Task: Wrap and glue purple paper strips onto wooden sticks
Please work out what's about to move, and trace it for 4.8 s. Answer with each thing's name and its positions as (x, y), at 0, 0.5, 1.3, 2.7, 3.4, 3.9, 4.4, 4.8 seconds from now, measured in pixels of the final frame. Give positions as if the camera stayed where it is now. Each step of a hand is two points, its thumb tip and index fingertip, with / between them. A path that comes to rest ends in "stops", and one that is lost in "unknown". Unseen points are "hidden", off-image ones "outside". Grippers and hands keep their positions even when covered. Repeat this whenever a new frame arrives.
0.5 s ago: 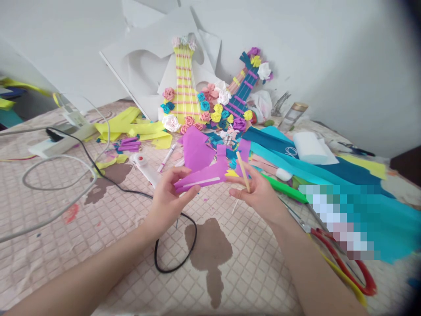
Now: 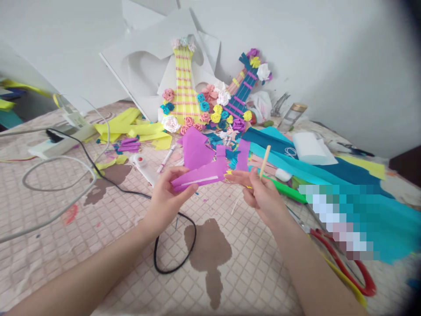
purple paper strip with white stick: (200, 177) (200, 177) (226, 210) (225, 211) (221, 199) (215, 200) (211, 192) (208, 188)
wooden stick: (264, 165) (270, 164) (255, 175) (250, 170) (246, 177) (237, 181) (236, 178) (232, 183)
left hand: (198, 185)/(188, 174) (197, 184)/(189, 173) (218, 212)/(220, 204) (214, 213)/(215, 185) (216, 206)/(212, 186) (211, 198)/(213, 190) (206, 193)/(207, 187) (201, 187)/(200, 183)
right hand: (248, 168)/(231, 173) (245, 170)/(233, 171) (242, 170)/(219, 170) (230, 182)/(233, 182) (222, 194)/(221, 200) (216, 198)/(215, 201) (220, 193)/(219, 195) (224, 193)/(220, 192)

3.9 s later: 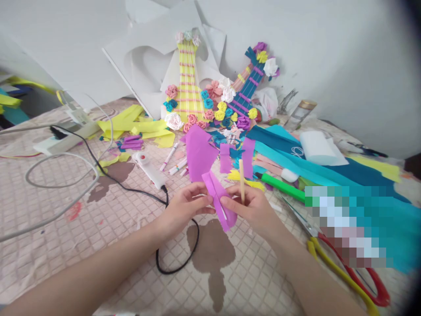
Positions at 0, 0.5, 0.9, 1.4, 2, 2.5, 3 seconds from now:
purple paper strip with white stick: (219, 201) (214, 192) (211, 188) (195, 194) (177, 179) (202, 193) (201, 196)
wooden stick: (242, 182) (241, 178) (237, 183) (229, 193) (214, 213) hidden hidden
white hot glue gun: (149, 169) (149, 169) (149, 169) (149, 169) (223, 128) (243, 165) (244, 178)
left hand: (215, 198)/(217, 190) (209, 193)/(211, 187) (204, 187)/(203, 183) (184, 187)/(187, 179) (166, 173)/(170, 168) (198, 185)/(202, 183) (196, 183)/(206, 180)
right hand: (220, 199)/(219, 201) (224, 193)/(223, 195) (228, 193)/(224, 192) (183, 177)/(178, 179) (200, 133)/(204, 139) (222, 180)/(214, 177) (228, 191)/(220, 189)

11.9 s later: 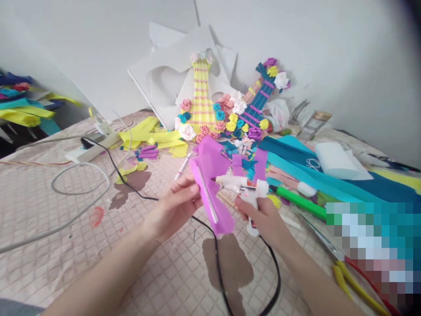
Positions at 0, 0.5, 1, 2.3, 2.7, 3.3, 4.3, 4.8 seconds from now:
purple paper strip with white stick: (210, 197) (227, 257) (210, 207) (223, 192) (221, 191) (220, 193) (215, 194) (216, 195)
wooden stick: (229, 203) hidden hidden hidden hidden hidden (217, 189) (224, 189)
white hot glue gun: (245, 190) (172, 171) (167, 178) stops
left hand: (201, 190)/(207, 184) (212, 244)/(219, 225) (200, 195)/(202, 188) (210, 189)/(211, 185) stops
right hand: (236, 199)/(244, 215) (167, 181)/(169, 185) unknown

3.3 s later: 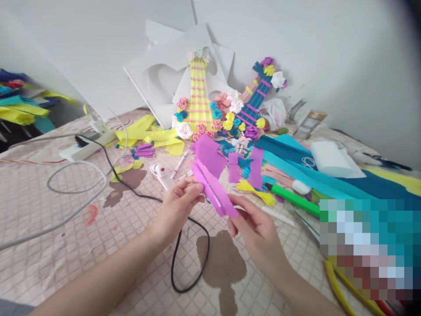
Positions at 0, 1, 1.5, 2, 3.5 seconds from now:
right hand: (230, 209)/(223, 198) (224, 219)/(211, 202) (228, 217)/(220, 197) (227, 223)/(214, 200) (231, 211)/(220, 196)

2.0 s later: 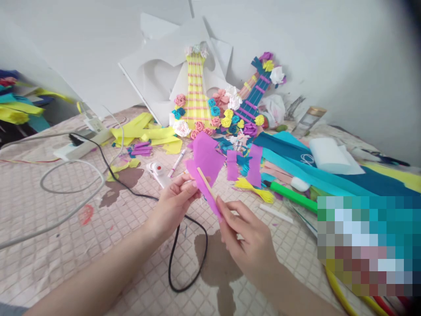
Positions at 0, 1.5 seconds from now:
right hand: (225, 221)/(211, 198) (229, 210)/(218, 195)

